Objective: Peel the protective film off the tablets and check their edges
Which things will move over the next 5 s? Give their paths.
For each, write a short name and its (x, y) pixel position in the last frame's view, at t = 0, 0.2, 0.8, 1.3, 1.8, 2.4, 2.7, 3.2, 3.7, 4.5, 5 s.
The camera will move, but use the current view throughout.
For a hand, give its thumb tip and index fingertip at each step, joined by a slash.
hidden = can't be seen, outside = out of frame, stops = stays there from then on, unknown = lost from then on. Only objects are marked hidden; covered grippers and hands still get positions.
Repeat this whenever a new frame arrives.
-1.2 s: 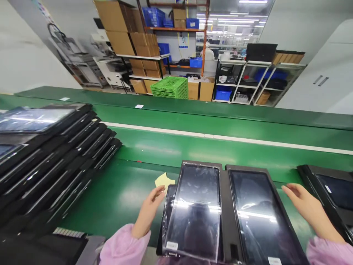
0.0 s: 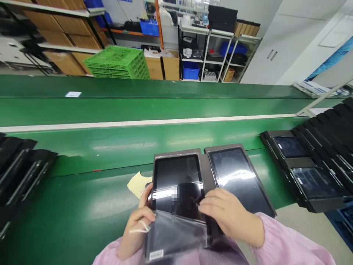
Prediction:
clear protective film: (176, 234) (168, 223) (183, 158) (185, 198) (181, 201) (183, 194) (180, 200) (179, 200) (180, 200) (180, 202) (180, 193)
black foam tray: (207, 184) (208, 190) (211, 193) stops
left hand: (152, 213)/(151, 225) (160, 189)/(155, 175) (162, 176)/(158, 159) (161, 177)/(156, 164) (147, 212)/(146, 219) (154, 232)/(154, 238) (159, 243)/(152, 251) (157, 246)/(149, 256) (159, 246)/(151, 254) outside (194, 231)/(197, 208)
right hand: (211, 216)/(199, 219) (202, 242)/(186, 242) (194, 167)/(193, 170) (200, 216)/(194, 211) (193, 205)/(192, 195) (202, 213)/(204, 212) (207, 221)/(206, 223) (207, 224)/(205, 226) (209, 223)/(204, 226) (194, 177)/(194, 165) (261, 200)/(261, 180)

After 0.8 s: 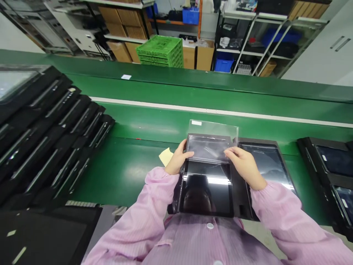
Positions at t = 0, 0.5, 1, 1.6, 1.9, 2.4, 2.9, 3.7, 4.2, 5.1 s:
clear protective film: (212, 142) (208, 178) (208, 178) (208, 173) (205, 177) (204, 178) (205, 178) (209, 176) (205, 171) (203, 174)
left hand: (194, 152)/(191, 138) (193, 152)/(189, 142) (182, 175)/(180, 181) (186, 191)/(185, 197) (188, 202)/(181, 206) (186, 203)/(178, 209) (188, 204)/(180, 208) (201, 225)/(208, 233) (217, 204)/(222, 187) (218, 169)/(210, 159)
right hand: (226, 150)/(223, 153) (228, 191)/(222, 186) (224, 179)/(223, 172) (228, 191)/(230, 191) (231, 200)/(230, 200) (230, 203)/(229, 203) (232, 203)/(227, 203) (230, 155)/(229, 146) (301, 194)/(301, 178) (292, 161)/(283, 152)

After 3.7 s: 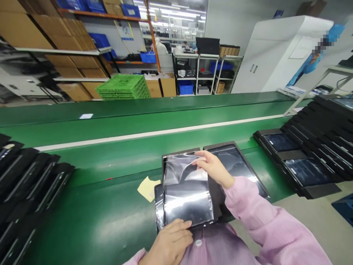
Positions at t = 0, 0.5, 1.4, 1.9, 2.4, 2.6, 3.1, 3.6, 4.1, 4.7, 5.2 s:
clear protective film: (186, 188) (186, 186) (184, 189) (185, 189) (187, 192) (192, 198) (187, 194) (187, 191) (187, 193) (183, 187) (180, 188)
left hand: (187, 239)/(195, 244) (201, 213)/(202, 194) (194, 179)/(187, 173) (162, 181)/(161, 178) (163, 180)/(155, 168) (157, 193)/(159, 193) (164, 174)/(169, 170) (165, 170)/(169, 167) (167, 172)/(171, 168) (201, 226)/(209, 201) (239, 215)/(237, 212)
right hand: (196, 163)/(195, 156) (247, 174)/(249, 163) (245, 152)/(239, 147) (209, 164)/(209, 167) (198, 175)/(197, 180) (216, 170)/(218, 170) (200, 165)/(195, 161) (199, 164)/(195, 159) (198, 167)/(194, 160) (232, 207)/(217, 195) (266, 170)/(257, 166)

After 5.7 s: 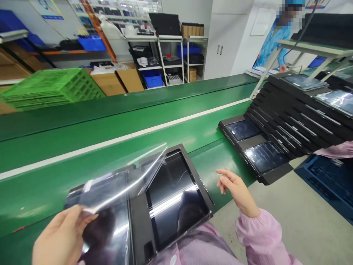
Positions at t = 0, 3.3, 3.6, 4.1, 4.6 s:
black tablet: (102, 225) (143, 192) outside outside (129, 210)
black tablet: (174, 197) (142, 169) outside outside (155, 194)
left hand: (83, 203)/(87, 210) (68, 253)/(73, 231) unknown
right hand: (219, 176)/(214, 172) (151, 199)/(157, 171) outside/(104, 251) outside (130, 233)/(110, 212)

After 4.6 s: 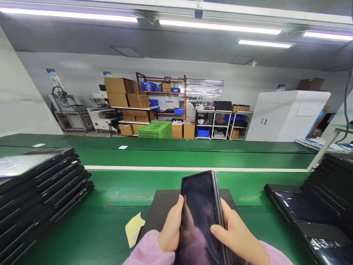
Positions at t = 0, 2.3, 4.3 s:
black tablet: (200, 219) (200, 209) (195, 230)
black tablet: (219, 215) (203, 205) (202, 230)
left hand: (184, 195)/(192, 202) (198, 185)/(197, 181) (192, 210)/(193, 188)
right hand: (213, 225)/(204, 205) (197, 186)/(197, 183) (202, 205)/(201, 182)

